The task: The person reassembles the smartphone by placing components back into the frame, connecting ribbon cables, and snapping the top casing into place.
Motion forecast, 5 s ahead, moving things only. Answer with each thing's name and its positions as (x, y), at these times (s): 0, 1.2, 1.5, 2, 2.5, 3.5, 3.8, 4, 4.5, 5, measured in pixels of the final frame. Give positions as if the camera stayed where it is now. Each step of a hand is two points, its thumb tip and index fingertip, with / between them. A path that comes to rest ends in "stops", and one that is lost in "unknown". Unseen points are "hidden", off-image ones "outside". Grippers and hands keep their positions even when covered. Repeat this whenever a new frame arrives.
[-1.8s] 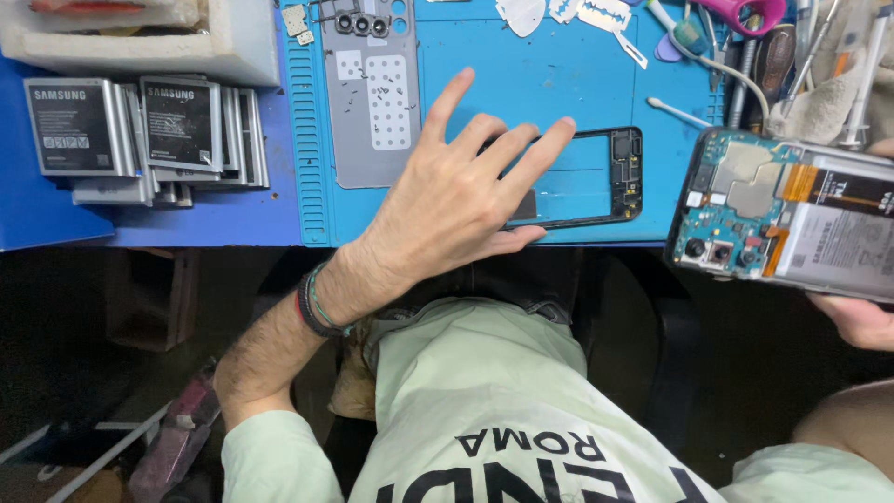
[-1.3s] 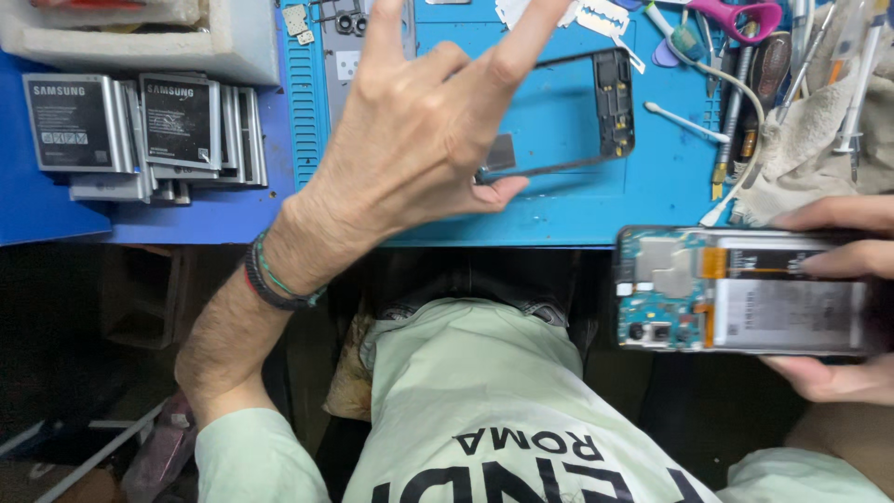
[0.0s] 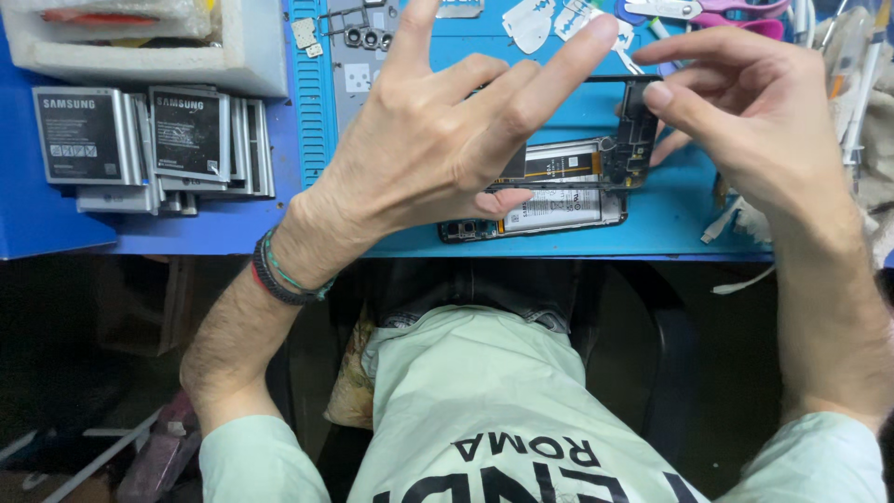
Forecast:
black plastic phone midframe: (542, 133) (574, 124) (597, 103) (596, 127) (550, 181) stops
left hand: (532, 153)/(591, 51) (519, 82)/(529, 51) (534, 83)/(523, 62) (502, 126)/(541, 130) (563, 264)/(569, 111) (567, 246)/(578, 135) (569, 245)/(579, 138) (565, 242)/(576, 139) stops
right hand: (645, 104)/(643, 61) (669, 100)/(678, 72) (706, 90)/(715, 50) (722, 142)/(717, 127) (649, 227)/(638, 217) (638, 232)/(625, 217) stops

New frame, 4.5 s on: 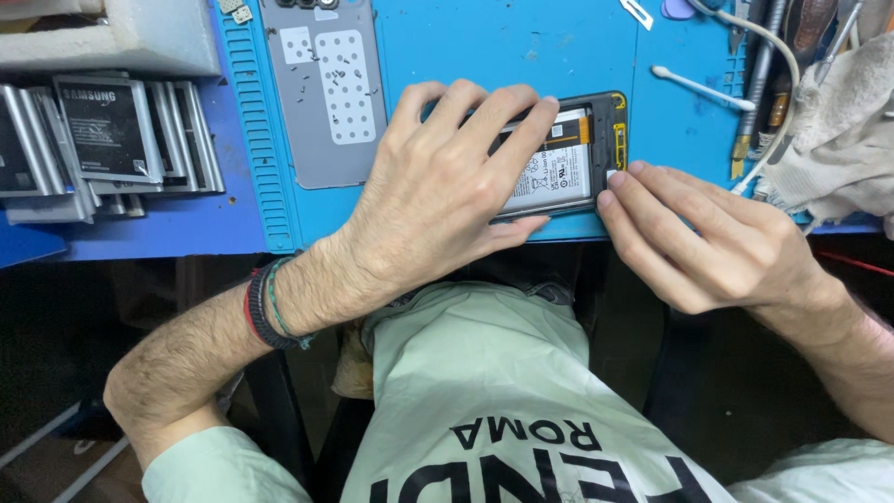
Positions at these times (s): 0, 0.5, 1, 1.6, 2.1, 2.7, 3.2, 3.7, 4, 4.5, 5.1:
opened smartphone body with exposed battery: (525, 163) (525, 163) (525, 163) (525, 163) (525, 163) (516, 166) (502, 173) (503, 163) (517, 195) (509, 256) (524, 320)
black plastic phone midframe: (520, 159) (517, 160) (514, 162) (514, 163) (508, 166) (510, 168) (508, 180) (512, 168) (528, 202) (504, 271) (515, 341)
left hand: (540, 221)/(546, 105) (539, 223)/(542, 106) (539, 227)/(539, 108) (533, 226)/(533, 108) (602, 140)/(571, 116) (618, 115)/(606, 83) (624, 122)/(623, 111) (628, 100)/(634, 110) (635, 64)/(646, 82) (475, 168)/(481, 153) (461, 250)/(470, 243)
right hand: (620, 217)/(612, 205) (620, 214)/(612, 203) (619, 218)/(611, 204) (623, 216)/(605, 203) (622, 213)/(604, 202) (618, 208)/(602, 205) (626, 216)/(606, 211) (612, 201)/(618, 190) (644, 159)/(664, 162) (559, 173)/(543, 151) (547, 238)/(529, 224)

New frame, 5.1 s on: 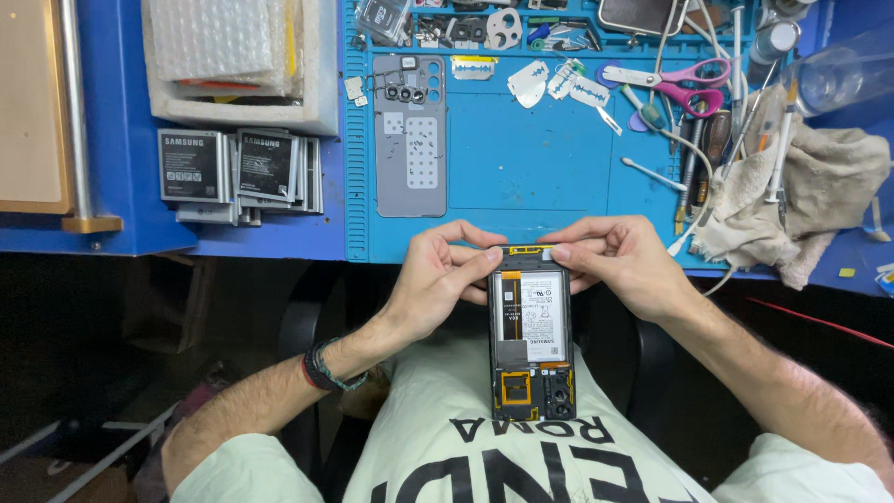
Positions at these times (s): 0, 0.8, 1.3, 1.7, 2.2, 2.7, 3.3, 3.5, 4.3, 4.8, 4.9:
opened smartphone body with exposed battery: (531, 333) (518, 319) (530, 311) (529, 304) (537, 287) (535, 288) (547, 203) (550, 197) (548, 170) (549, 153) (551, 151)
black plastic phone midframe: (531, 333) (518, 319) (530, 311) (529, 304) (537, 287) (535, 288) (547, 204) (550, 197) (548, 170) (549, 153) (551, 152)
left hand: (501, 261)/(503, 260) (519, 261)/(529, 249) (529, 235)/(539, 240) (567, 208)/(549, 225) (579, 191)/(545, 208) (579, 192)/(558, 215) (521, 139)/(537, 134) (521, 127)/(534, 130) (516, 120)/(531, 124) (519, 126)/(532, 123) (522, 127)/(533, 124)
right hand: (556, 261)/(542, 253) (548, 248)/(537, 237) (567, 243)/(563, 254) (560, 229)/(561, 243) (562, 237)/(565, 247) (564, 227)/(575, 248) (593, 164)/(605, 179) (596, 152)/(608, 168) (593, 134)/(593, 140) (588, 134)/(590, 130) (588, 133)/(596, 130)

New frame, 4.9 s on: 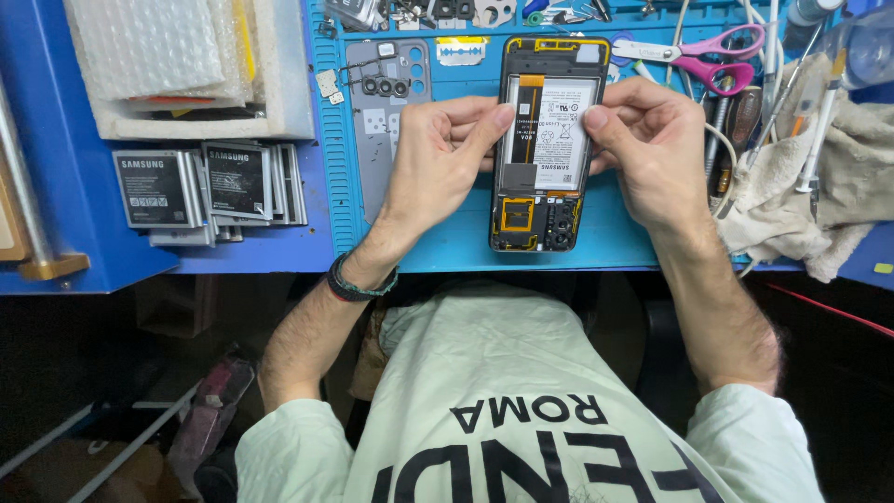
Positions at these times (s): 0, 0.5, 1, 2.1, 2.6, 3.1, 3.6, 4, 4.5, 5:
opened smartphone body with exposed battery: (548, 144) (549, 119) (579, 99) (536, 150) (542, 152) stops
black plastic phone midframe: (548, 144) (549, 119) (579, 99) (535, 147) (542, 149) stops
left hand: (512, 122)/(526, 113) (504, 111)/(524, 95) (487, 98)/(523, 68) (535, 114)/(545, 56) (543, 135)/(553, 55) (532, 127)/(549, 56) (553, 137)/(562, 33) (514, 82)/(525, 59) (517, 80)/(525, 62) (511, 72)/(521, 59)
right hand: (590, 120)/(599, 114) (592, 121)/(591, 106) (622, 109)/(648, 70) (543, 163)/(565, 112) (551, 120)/(574, 77) (547, 111)/(570, 71) (568, 117)/(595, 86) (567, 117)/(595, 86) (550, 122)/(586, 83) (544, 119)/(578, 80)

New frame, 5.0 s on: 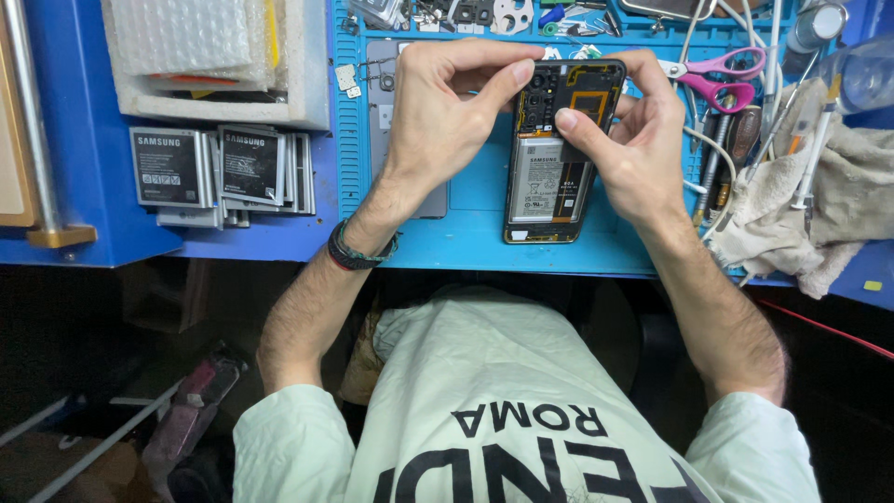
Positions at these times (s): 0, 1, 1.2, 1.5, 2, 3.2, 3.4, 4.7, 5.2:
opened smartphone body with exposed battery: (557, 152) (550, 152) (552, 151) (551, 151) (546, 148) (560, 156) (562, 157) (577, 136) (564, 137)
black plastic phone midframe: (557, 149) (550, 149) (552, 148) (551, 148) (546, 145) (559, 153) (562, 154) (577, 133) (564, 134)
left hand: (533, 73)/(543, 61) (587, 56)/(590, 53) (603, 59)/(591, 75) (620, 61)/(599, 79) (594, 66)/(592, 57) (594, 69)/(593, 74) (597, 65)/(595, 73) (548, 110)/(553, 106) (540, 111)/(530, 120)
right hand: (560, 121)/(595, 86) (551, 118)/(575, 75) (554, 116)/(570, 73) (551, 116)/(568, 77) (573, 125)/(569, 85) (615, 77)/(609, 71) (622, 77)/(622, 85) (617, 54)/(623, 49) (567, 106)/(595, 45)

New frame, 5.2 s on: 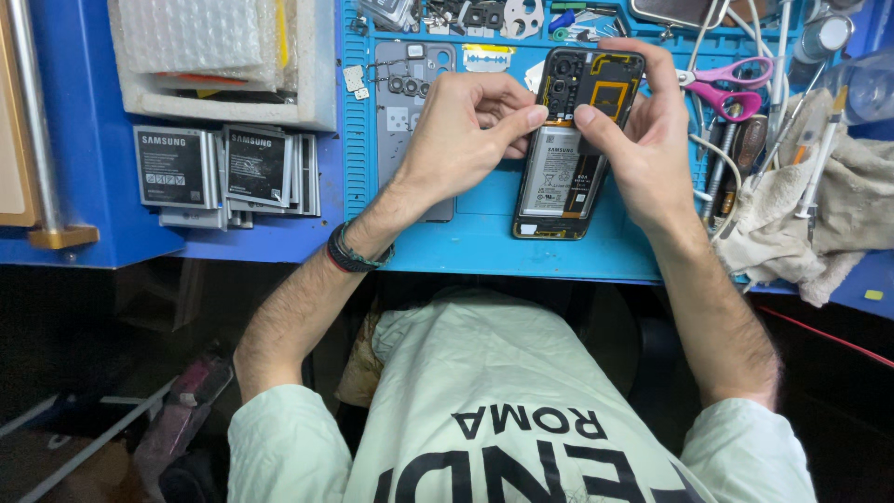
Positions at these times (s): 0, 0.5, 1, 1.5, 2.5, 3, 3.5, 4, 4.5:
right hand: (578, 115)/(607, 55) (565, 120)/(604, 59) (565, 127)/(607, 61) (561, 125)/(602, 62) (562, 128)/(600, 66) (561, 127)/(604, 65) (561, 129)/(599, 66) (560, 130)/(598, 65) (559, 130)/(594, 73)

